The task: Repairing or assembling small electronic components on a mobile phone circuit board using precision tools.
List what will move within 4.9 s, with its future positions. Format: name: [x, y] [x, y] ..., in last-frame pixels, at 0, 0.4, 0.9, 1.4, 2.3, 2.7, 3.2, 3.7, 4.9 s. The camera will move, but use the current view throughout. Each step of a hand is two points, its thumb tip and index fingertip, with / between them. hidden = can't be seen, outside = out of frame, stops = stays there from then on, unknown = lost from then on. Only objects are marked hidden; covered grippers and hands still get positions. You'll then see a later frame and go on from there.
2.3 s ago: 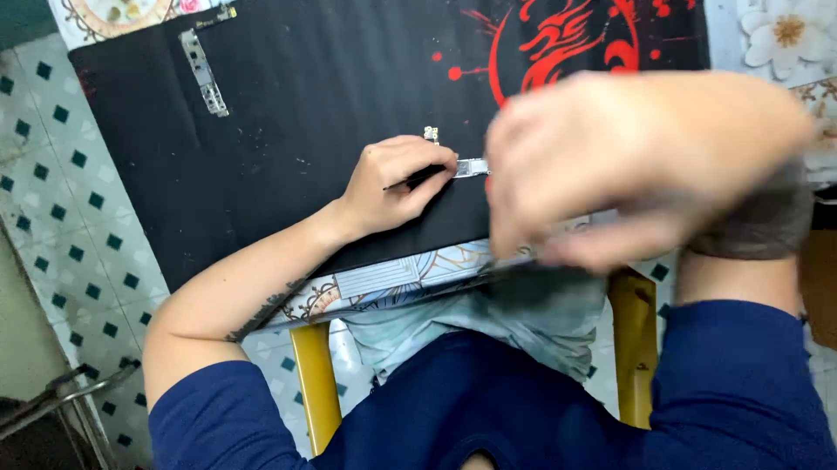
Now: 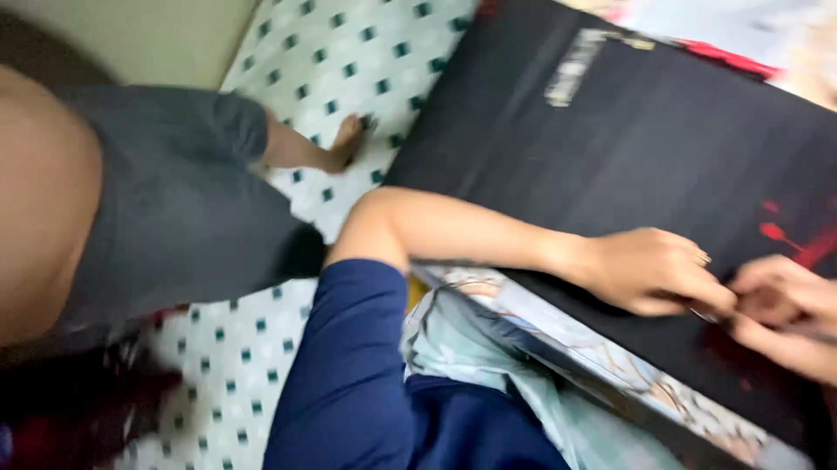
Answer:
silver perforated tweezers: [800, 332] outside outside outside outside outside [805, 283] [815, 282] [811, 288]
left hand: [701, 303]/[711, 315] [694, 301]/[714, 314] [696, 301]/[707, 313] [703, 302]/[710, 316] [697, 300]/[718, 313] [702, 303]/[716, 308] [708, 315]/[721, 316] [709, 309]/[723, 314] [705, 295]/[721, 299]
right hand: [726, 315]/[773, 329] [734, 314]/[771, 335] [737, 311]/[751, 326] [740, 312]/[754, 326] [739, 311]/[755, 328] [743, 300]/[776, 318] [746, 272]/[756, 231] [755, 276]/[760, 234] [757, 275]/[759, 253]

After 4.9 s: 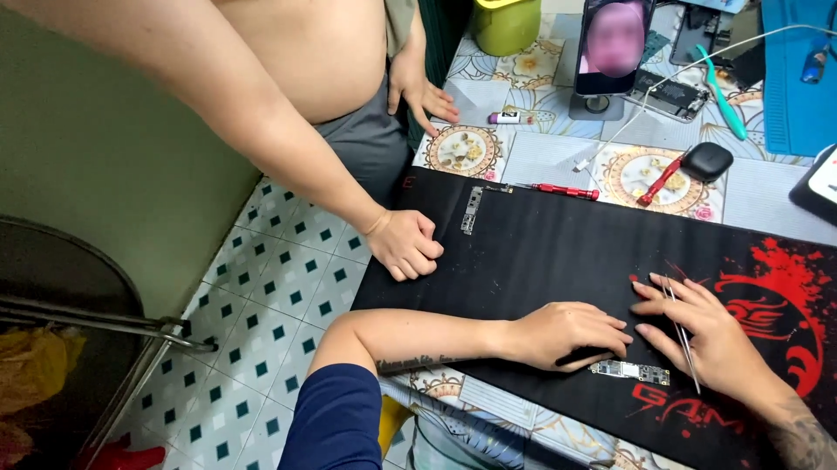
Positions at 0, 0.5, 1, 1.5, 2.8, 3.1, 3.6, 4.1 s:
silver perforated tweezers: [680, 334] [696, 335] [693, 328] [695, 334] [692, 351] [687, 330] [719, 374] [704, 382]
left hand: [609, 355]/[621, 356] [609, 356]/[625, 357] [608, 355]/[621, 356] [614, 350]/[625, 349] [617, 360]/[625, 363] [618, 364]/[626, 363] [621, 375]/[627, 377] [620, 376]/[635, 373]
right hand: [643, 333]/[636, 315] [650, 319]/[663, 334] [640, 313]/[666, 326] [644, 315]/[645, 307] [655, 377]/[652, 332] [652, 325]/[654, 315] [653, 377]/[665, 375] [653, 398]/[670, 398]

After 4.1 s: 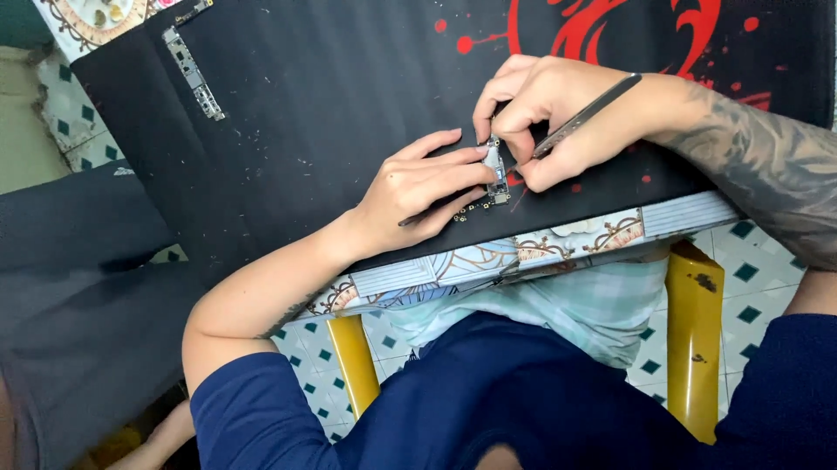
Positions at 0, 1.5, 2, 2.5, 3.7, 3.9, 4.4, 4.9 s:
phone logic board with silver shield: [494, 164] [491, 163] [478, 162] stops
silver perforated tweezers: [578, 121] [632, 16] hidden hidden outside outside outside [532, 3]
black tweezers: [432, 210] [432, 206] [328, 98] [339, 109] [361, 126] [339, 105] [395, 77] [394, 99]
left hand: [480, 188]/[492, 175] [483, 192]/[488, 185] [356, 75]/[361, 70] [371, 101]/[363, 79] [387, 117]/[389, 107] [384, 110]/[381, 110] [431, 71]/[437, 56] [435, 92]/[440, 80]
right hand: [530, 178]/[546, 169] [527, 83]/[537, 74] unknown

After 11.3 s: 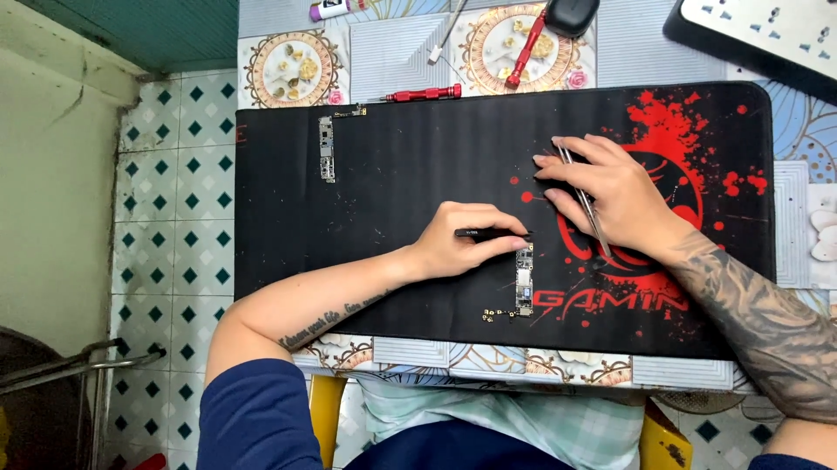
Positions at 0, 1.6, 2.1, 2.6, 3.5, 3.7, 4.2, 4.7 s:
phone logic board with silver shield: [524, 279] [524, 279] [524, 279] [524, 279] [516, 282] [510, 282] [507, 251] [512, 254]
silver perforated tweezers: [583, 200] [586, 202] [585, 202] [584, 199] [539, 260] [537, 257] [541, 264] [586, 236]
black tweezers: [490, 232] hidden hidden hidden [456, 241] [452, 232] [454, 226] [465, 255]
right hand: [549, 189]/[542, 174] [551, 194]/[544, 180] [550, 191]/[543, 177] [549, 190]/[543, 175] [517, 270]/[517, 251] [517, 268]/[523, 251] [513, 262]/[529, 254] [545, 213]/[540, 207]

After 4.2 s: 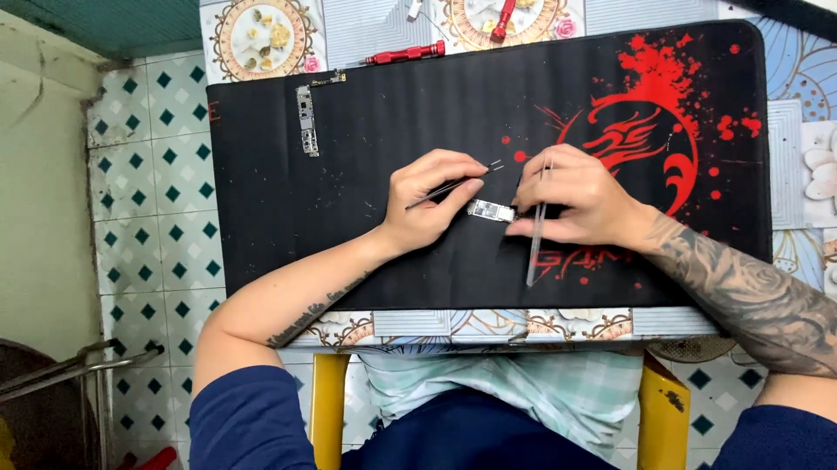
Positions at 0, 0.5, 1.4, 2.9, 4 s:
silver perforated tweezers: [539, 222] [583, 190] [562, 219] [587, 202] [574, 221]
black tweezers: [449, 188] [462, 218] [464, 234] [458, 230] [457, 236]
left hand: [478, 180]/[484, 172] [496, 211]/[506, 206] [494, 223]/[503, 223] [505, 227]/[505, 219] [494, 227]/[501, 230]
right hand: [510, 222]/[527, 213] [540, 170]/[535, 165] [518, 218]/[520, 209] [527, 193]/[528, 186] [524, 216]/[529, 210]

